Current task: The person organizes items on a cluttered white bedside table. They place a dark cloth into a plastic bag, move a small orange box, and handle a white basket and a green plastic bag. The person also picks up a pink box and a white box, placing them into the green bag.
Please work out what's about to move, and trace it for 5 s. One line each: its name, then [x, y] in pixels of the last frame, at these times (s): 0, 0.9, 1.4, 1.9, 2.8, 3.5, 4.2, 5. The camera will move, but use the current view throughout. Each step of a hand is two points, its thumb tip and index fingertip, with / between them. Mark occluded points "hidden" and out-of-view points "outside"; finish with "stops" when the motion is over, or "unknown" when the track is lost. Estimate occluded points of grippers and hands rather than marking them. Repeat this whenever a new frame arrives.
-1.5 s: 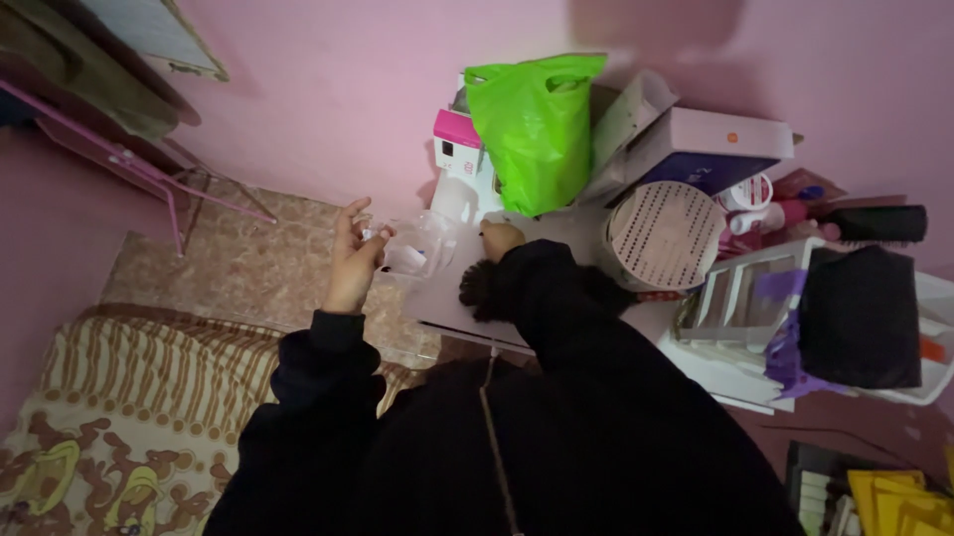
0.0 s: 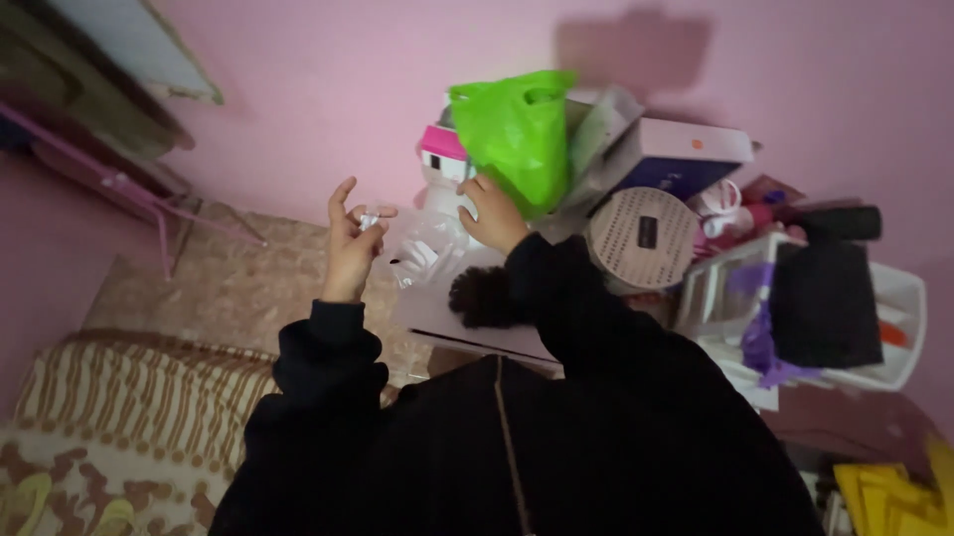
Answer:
pink and white box: [444, 158] [427, 165] [408, 176] [395, 183] [383, 200] [388, 241] [401, 253] [389, 256]
clear plastic bag: [420, 250] [381, 238] [368, 242] [380, 242] [376, 259] [386, 292] [383, 307] [287, 261]
left hand: [382, 224]/[350, 181] [348, 224]/[307, 170] [346, 217]/[315, 172] [366, 217]/[329, 175] [357, 211]/[333, 195] [363, 263]/[332, 224] [406, 292]/[325, 203] [389, 268]/[357, 244]
right hand: [460, 210]/[457, 192] [425, 170]/[420, 141] [433, 154]/[431, 117] [424, 193]/[411, 138] [427, 173]/[426, 165] [439, 250]/[442, 221] [419, 276]/[418, 208] [431, 304]/[428, 247]

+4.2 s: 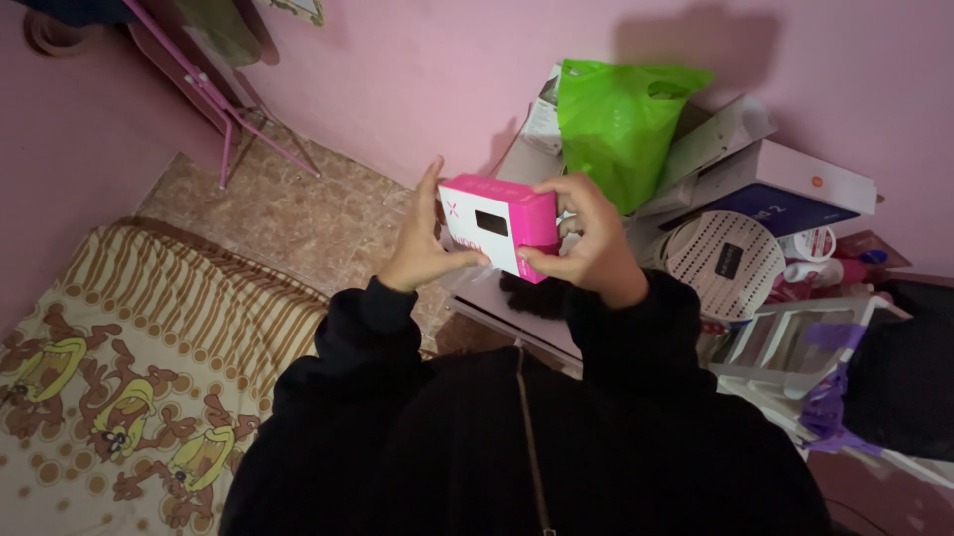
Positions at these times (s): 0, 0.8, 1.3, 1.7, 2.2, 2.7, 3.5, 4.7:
green plastic bag: [620, 130] [620, 130] [620, 130] [620, 130] [620, 130] [620, 130] [620, 130] [654, 136]
pink and white box: [498, 225] [487, 225] [497, 214] [502, 229] [543, 201] [464, 238] [377, 235] hidden
clear plastic bag: [465, 274] [380, 205] [371, 212] [431, 191] [433, 216] [411, 234] [433, 247] [454, 233]
left hand: [491, 265]/[432, 154] [474, 235]/[455, 204] [474, 235]/[459, 179] [498, 265]/[478, 180] [440, 208]/[404, 128] [470, 232]/[459, 141] [432, 219]/[428, 169] [434, 208]/[444, 196]
right hand: [517, 254]/[536, 184] [526, 286]/[542, 228] [535, 235]/[549, 178] [522, 286]/[542, 182] [588, 231]/[609, 172] [489, 270]/[504, 237] [542, 205]/[541, 199] [708, 144]/[714, 136]

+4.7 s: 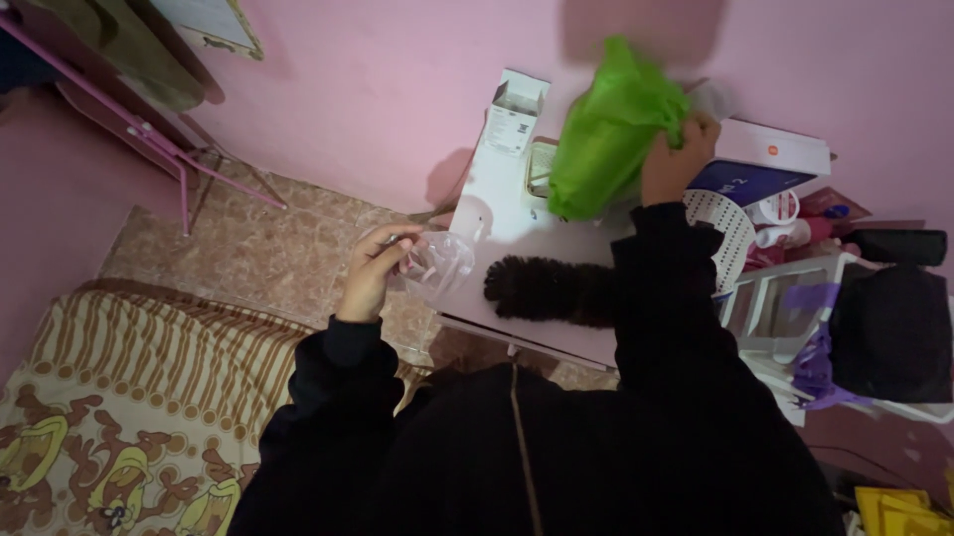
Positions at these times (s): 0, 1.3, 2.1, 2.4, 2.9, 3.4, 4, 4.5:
green plastic bag: [614, 134] [584, 117] [584, 117] [584, 117] [584, 117] [567, 130] [580, 138] [496, 168]
pink and white box: hidden [399, 250] [457, 253] [485, 192] [493, 143] [515, 128] stops
clear plastic bag: [432, 264] [417, 259] [435, 272] [435, 247] [393, 229] [417, 229] [412, 227] [408, 226]
left hand: [408, 242]/[417, 227] [458, 237]/[454, 186] [434, 230]/[433, 197] [418, 209]/[416, 183] [394, 222]/[389, 201] [404, 221]/[402, 202] [486, 187]/[483, 175] [444, 189]/[450, 178]
right hand: [668, 135]/[672, 127] [444, 277]/[445, 255] [467, 271]/[453, 238] [524, 203]/[525, 160] [505, 147]/[499, 132] [541, 106]/[562, 52] [616, 131]/[619, 122] [521, 157]/[529, 140]

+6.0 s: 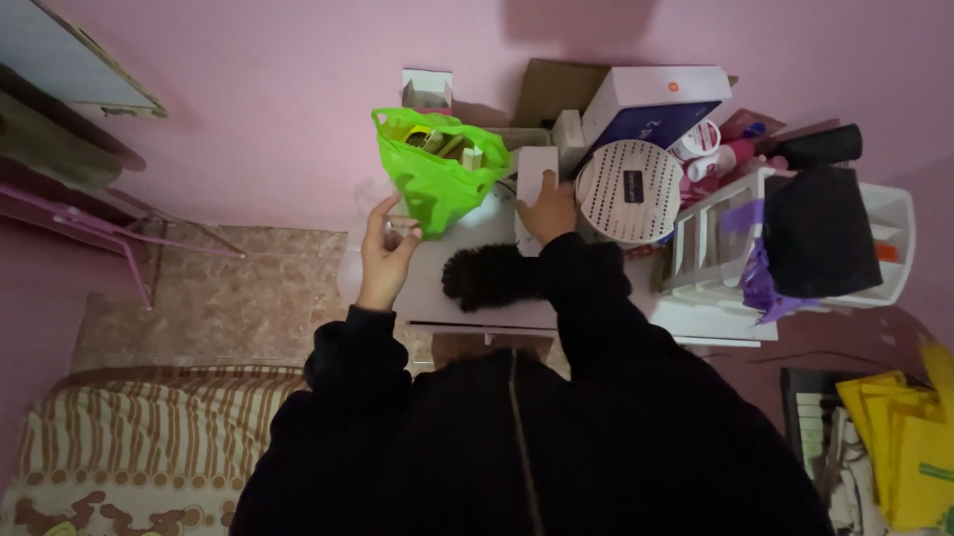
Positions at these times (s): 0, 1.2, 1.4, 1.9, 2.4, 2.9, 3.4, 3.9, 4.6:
clear plastic bag: [359, 256] [440, 246] [446, 245] [446, 261] [452, 265] [426, 240] [415, 253] stops
folded white paper: [535, 186] [595, 171] [599, 163] [559, 218] [557, 266] [510, 231] [500, 231] [506, 222] [511, 226]
left hand: [415, 233]/[395, 196] [499, 216]/[498, 195] [513, 213]/[514, 193] [528, 245]/[524, 221] [526, 260]/[517, 249] [480, 234]/[467, 223] [475, 242]/[463, 233] [478, 232]/[467, 224] [485, 233]/[476, 225]
right hand: [519, 200]/[547, 174] [588, 222]/[605, 194] [583, 221]/[585, 198] [544, 266]/[534, 236] [543, 246]/[534, 247] [513, 216]/[511, 217] [509, 185]/[503, 194] [510, 181]/[521, 164] [537, 179]/[539, 180]

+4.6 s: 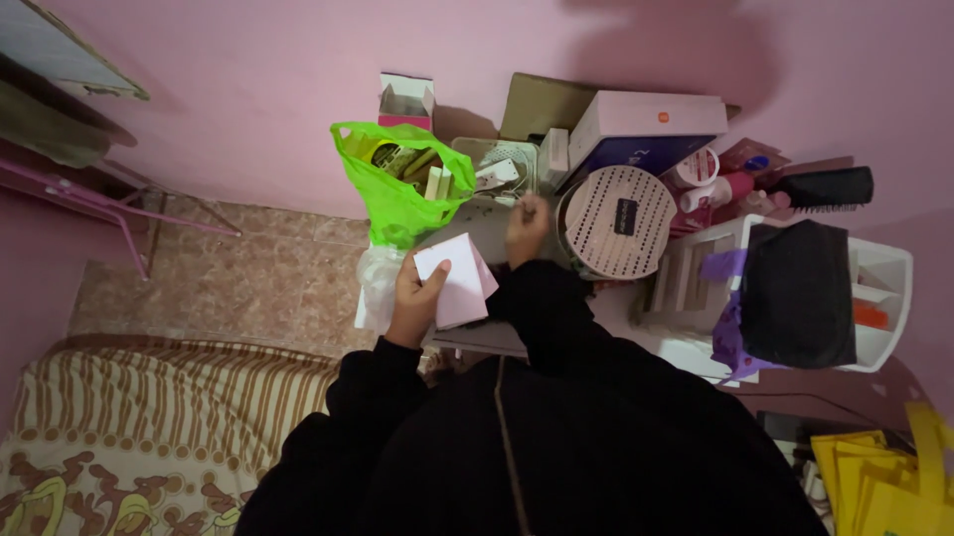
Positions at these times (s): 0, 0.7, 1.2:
right hand: [522, 198]/[524, 200] [539, 191]/[525, 213] [538, 187]/[543, 179]

